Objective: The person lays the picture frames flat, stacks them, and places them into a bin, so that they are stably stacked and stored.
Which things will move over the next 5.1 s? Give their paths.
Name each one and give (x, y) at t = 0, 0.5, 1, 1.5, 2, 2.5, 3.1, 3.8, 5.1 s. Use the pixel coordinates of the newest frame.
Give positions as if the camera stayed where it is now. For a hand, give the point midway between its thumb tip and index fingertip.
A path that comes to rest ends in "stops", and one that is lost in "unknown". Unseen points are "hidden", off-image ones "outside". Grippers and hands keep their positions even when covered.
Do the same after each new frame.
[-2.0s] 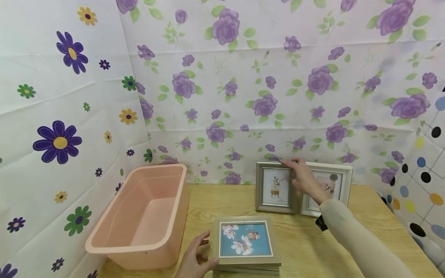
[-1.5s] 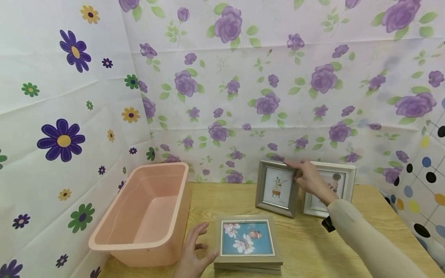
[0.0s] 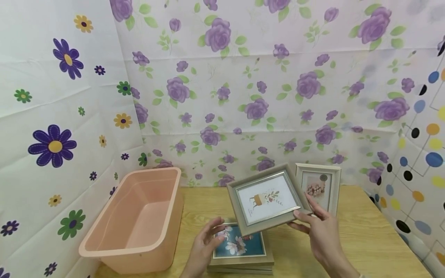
gray picture frame with deer print: (268, 199) (263, 222) (262, 231) (262, 233) (261, 232) (253, 233) (244, 229) (240, 232) (238, 235)
left hand: (220, 223) (221, 220) (219, 221) (219, 220) (226, 233) (221, 238) (215, 235) stops
right hand: (297, 200) (292, 224) (290, 229) (290, 234) (287, 234) (277, 235) (268, 236) (262, 239) (260, 242)

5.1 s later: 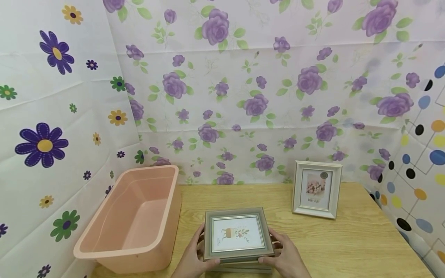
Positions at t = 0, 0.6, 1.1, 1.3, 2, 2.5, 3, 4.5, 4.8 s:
white picture frame with pink flower print: (316, 188) (316, 188) (316, 188) (316, 188) (317, 189) (314, 189) (311, 185) (265, 212) (260, 217)
left hand: (211, 234) (209, 238) (209, 239) (208, 238) (208, 239) (208, 238) (208, 238) (225, 220) (225, 216)
right hand: (259, 241) (300, 215) (336, 176) (333, 170) (324, 169) (325, 172) (328, 174) (294, 214) (288, 217)

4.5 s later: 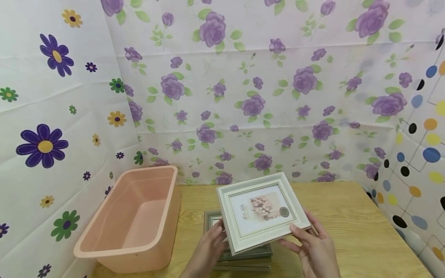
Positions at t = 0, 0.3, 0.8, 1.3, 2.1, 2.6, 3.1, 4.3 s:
white picture frame with pink flower print: (262, 211) (258, 216) (254, 214) (243, 211) (233, 219) (233, 224) (235, 226) (236, 228)
left hand: (223, 219) (223, 214) (215, 215) (214, 221) (208, 226) (209, 231) stops
right hand: (291, 212) (285, 216) (280, 215) (268, 213) (256, 228) (256, 232) (257, 234) (261, 230)

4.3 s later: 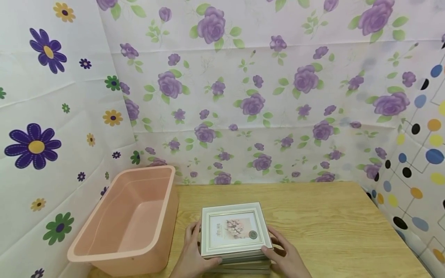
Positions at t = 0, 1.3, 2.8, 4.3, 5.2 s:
pink plastic bin: (130, 219) (132, 218) (181, 188) (232, 180) (232, 186)
left hand: (209, 234) (96, 250) (131, 187) (189, 165) (181, 183)

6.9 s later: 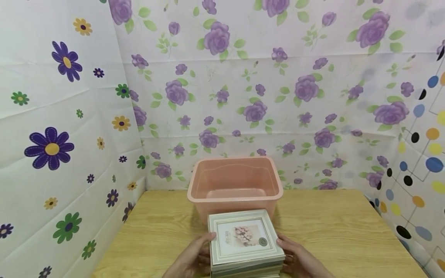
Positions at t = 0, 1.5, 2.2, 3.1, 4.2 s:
gray picture frame with deer print: (247, 264) (246, 261) (243, 182) (234, 181) (234, 191)
white picture frame with pink flower print: (243, 236) (242, 217) (240, 153) (233, 159) (233, 175)
stack of frames with blue floral print on top: (247, 273) (247, 273) (241, 196) (234, 190) (234, 196)
left hand: (214, 235) (196, 214) (199, 157) (203, 163) (210, 177)
right hand: (272, 233) (285, 210) (273, 145) (257, 152) unknown

